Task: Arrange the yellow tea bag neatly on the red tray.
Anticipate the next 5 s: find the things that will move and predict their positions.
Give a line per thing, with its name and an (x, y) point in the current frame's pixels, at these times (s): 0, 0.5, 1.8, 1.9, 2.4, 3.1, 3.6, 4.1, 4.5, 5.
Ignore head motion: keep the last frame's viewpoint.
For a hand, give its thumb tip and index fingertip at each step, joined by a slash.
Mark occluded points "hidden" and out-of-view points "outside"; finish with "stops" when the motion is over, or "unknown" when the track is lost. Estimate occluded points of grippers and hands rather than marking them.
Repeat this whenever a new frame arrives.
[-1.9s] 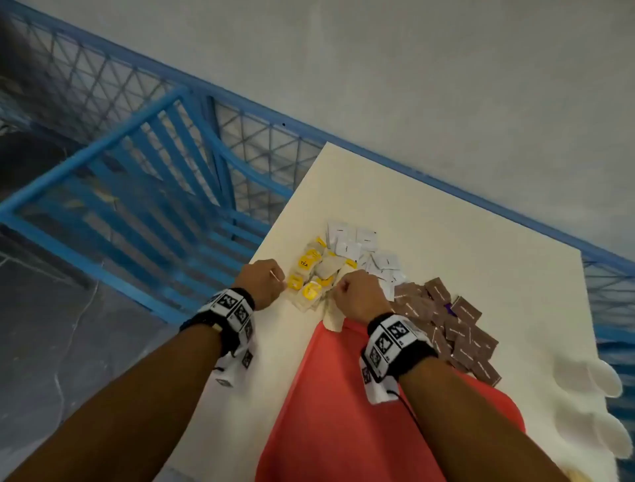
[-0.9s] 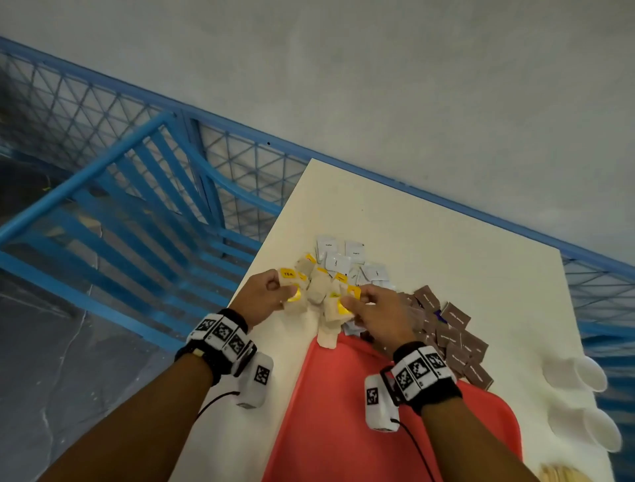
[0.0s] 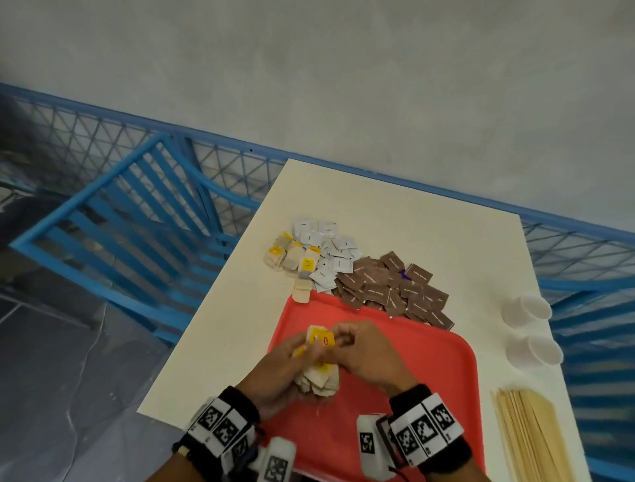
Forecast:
bunch of yellow-tagged tea bags: (317, 363) (308, 367) (303, 385) (298, 384) (289, 374) (269, 364) (260, 385) (256, 382) (235, 360) (237, 349)
yellow-tagged tea bag: hidden hidden (381, 329) (374, 339) (311, 343) (332, 360) (295, 326) (291, 320) (287, 318) (281, 318)
left hand: (326, 340)/(335, 347) (322, 355)/(324, 347) (309, 364)/(323, 373) (301, 362)/(318, 369) (312, 346)/(308, 357) (278, 352)/(265, 361) (270, 369)/(256, 379) (271, 365)/(256, 369) (249, 350)/(254, 351) (264, 346)/(275, 330)
right hand: (315, 352)/(319, 347) (326, 329)/(328, 331) (384, 329)/(384, 332) (376, 334)/(377, 339) (317, 344)/(314, 346) (337, 361)/(338, 368) (298, 328)/(299, 336) (298, 320)/(300, 329) (302, 328)/(292, 324) (292, 365)/(286, 382)

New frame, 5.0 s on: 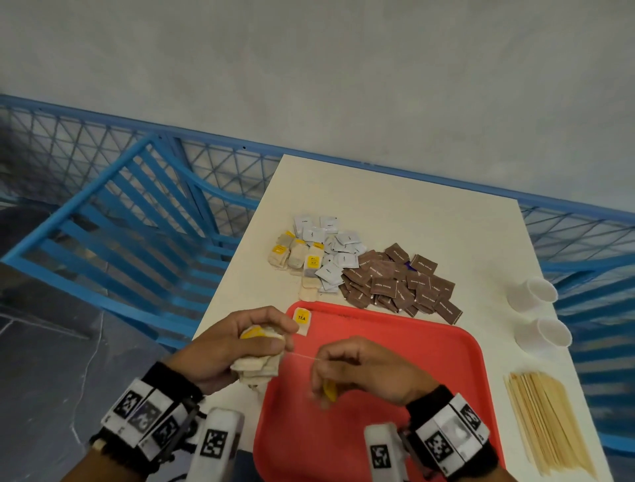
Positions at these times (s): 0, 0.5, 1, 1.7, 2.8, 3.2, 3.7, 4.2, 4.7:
bunch of yellow-tagged tea bags: (258, 356) (300, 409) (326, 414) (307, 336) (317, 349) (321, 341) (305, 357) (291, 359) (259, 352)
yellow-tagged tea bag: hidden hidden hidden hidden (353, 339) (358, 346) (339, 349) (324, 355) (318, 321)
left hand: (287, 351)/(294, 333) (328, 393)/(333, 383) (342, 419)/(360, 382) (348, 345)/(337, 332) (358, 328)/(356, 336) (353, 346)/(342, 345) (334, 335)/(337, 339) (318, 343)/(319, 341) (276, 351)/(280, 355)
right hand: (315, 367)/(310, 385) (345, 320)/(337, 342) (375, 311)/(355, 325) (403, 296)/(383, 295) (432, 298)/(404, 286) (416, 307)/(390, 293) (344, 340)/(346, 336) (328, 352)/(328, 357) (320, 324)/(322, 328)

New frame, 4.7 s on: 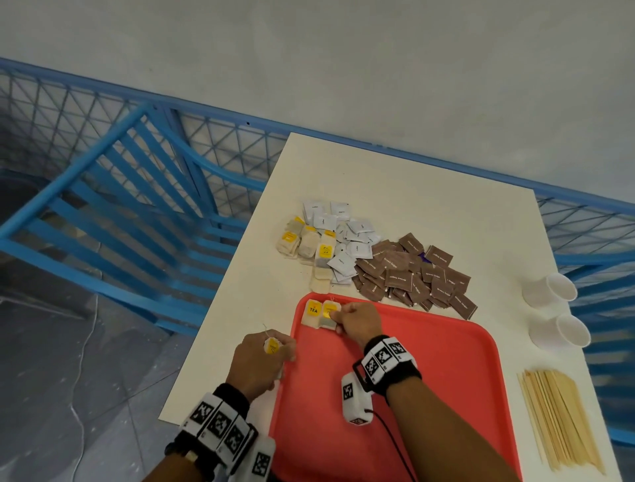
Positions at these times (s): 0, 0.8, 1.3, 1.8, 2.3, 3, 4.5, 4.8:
bunch of yellow-tagged tea bags: (273, 348) (292, 343) (307, 339) (361, 395) (356, 405) (329, 328) (289, 365) (280, 373)
yellow-tagged tea bag: hidden hidden hidden hidden (367, 382) (409, 338) (348, 316) (346, 316)
left hand: (291, 347)/(295, 351) (310, 314)/(306, 317) (315, 295)/(335, 312) (353, 319)/(386, 367) (357, 320)/(385, 395) (372, 328)/(366, 326) (296, 306)/(321, 339) (289, 311)/(310, 343)
right hand: (332, 317)/(335, 322) (331, 316)/(337, 323) (351, 319)/(352, 324) (361, 382)/(357, 359) (372, 372)/(370, 365) (410, 337)/(408, 334) (350, 315)/(360, 317) (343, 318)/(354, 315)

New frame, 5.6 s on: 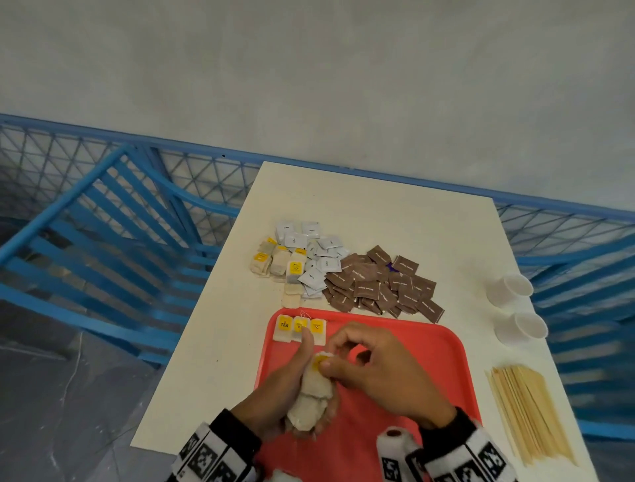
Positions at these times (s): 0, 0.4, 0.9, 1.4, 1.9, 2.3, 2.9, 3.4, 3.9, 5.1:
bunch of yellow-tagged tea bags: (309, 403) (278, 364) (258, 355) (224, 389) (216, 383) (256, 382) (299, 395) (264, 351) (261, 350) (232, 395)
yellow-tagged tea bag: (319, 373) (335, 353) (300, 344) (285, 354) (280, 344) stops
yellow-tagged tea bag: hidden hidden hidden hidden hidden hidden hidden (328, 345) (300, 333) (297, 346)
left hand: (317, 332)/(341, 411) (318, 364)/(313, 346) (288, 343)/(286, 351) (253, 375)/(254, 385) (241, 358)/(249, 377) (240, 322)/(288, 350) (298, 331)/(330, 363) (296, 337)/(298, 350) (295, 339)/(296, 345) (259, 379)/(259, 399)
right hand: (320, 364)/(325, 360) (332, 354)/(333, 350) (306, 356)/(306, 346) (288, 359)/(291, 365) (283, 345)/(289, 351) (286, 351)/(289, 352) (308, 396)/(307, 396) (340, 337)/(339, 345) (316, 347)/(312, 344) (299, 346)/(309, 354)

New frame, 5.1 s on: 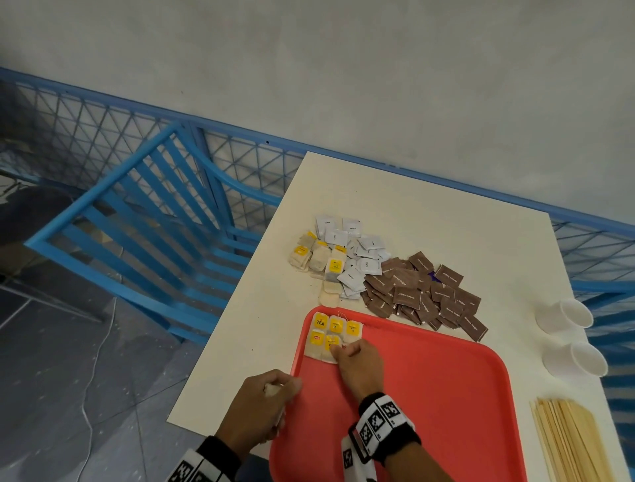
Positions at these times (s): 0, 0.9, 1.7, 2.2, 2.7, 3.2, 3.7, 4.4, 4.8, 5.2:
bunch of yellow-tagged tea bags: (272, 391) (330, 402) (325, 353) (313, 341) (282, 370) (297, 393) (323, 383) (336, 400) (322, 351) (320, 329)
yellow-tagged tea bag: hidden hidden (364, 352) (353, 330) (357, 353) (351, 350) stops
yellow-tagged tea bag: hidden hidden hidden hidden hidden hidden (328, 376) (349, 387) (398, 341) (371, 333)
left hand: (300, 378)/(298, 398) (326, 337)/(361, 362) (362, 353)/(357, 356) (345, 327)/(343, 334) (311, 354)/(308, 371) (313, 352)/(318, 375) (309, 320)/(349, 354) (344, 332)/(364, 357) (357, 337)/(359, 343) (357, 323)/(353, 324)
right hand: (335, 347)/(344, 357) (338, 412)/(332, 405) (369, 353)/(374, 357) (356, 338)/(352, 339) (358, 358)/(363, 365) (351, 354)/(366, 357) (334, 389)/(336, 371) (340, 392)/(335, 377) (386, 342)/(385, 333) (372, 343)/(376, 311)

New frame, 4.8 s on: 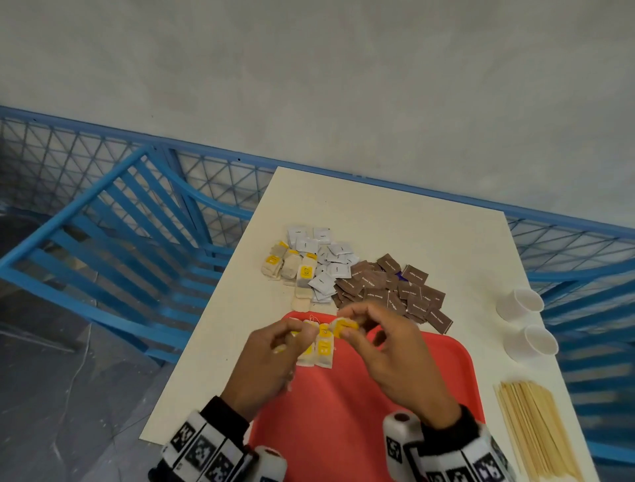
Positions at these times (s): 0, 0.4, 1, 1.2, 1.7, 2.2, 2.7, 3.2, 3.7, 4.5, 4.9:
bunch of yellow-tagged tea bags: (283, 347) (279, 325) (227, 354) (215, 377) (237, 380) (258, 382) (295, 380) (290, 359) (284, 333) hidden hidden
yellow-tagged tea bag: (343, 326) (319, 322) (297, 367) (283, 364) (281, 367) hidden hidden hidden (285, 380) (285, 368) (284, 366)
yellow-tagged tea bag: hidden hidden hidden hidden hidden (256, 381) (295, 381) (339, 338) (326, 325) (303, 369) (299, 364)
left hand: (314, 330)/(318, 337) (313, 317)/(310, 319) (254, 335)/(255, 342) (244, 355)/(245, 364) (239, 344)/(250, 359) (239, 325)/(281, 350) (305, 337)/(319, 353) (317, 330)/(324, 328) (320, 322)/(318, 323) (285, 381)/(284, 370) (282, 375)/(283, 372)
right hand: (340, 332)/(337, 324) (326, 334)/(328, 304) (300, 373)/(307, 381) (287, 370)/(293, 378) (286, 372)/(294, 377) (276, 356)/(285, 359) (290, 387)/(290, 384) (341, 343)/(340, 333) (335, 337)/(331, 329) (303, 379)/(313, 384) (297, 374)/(304, 376)

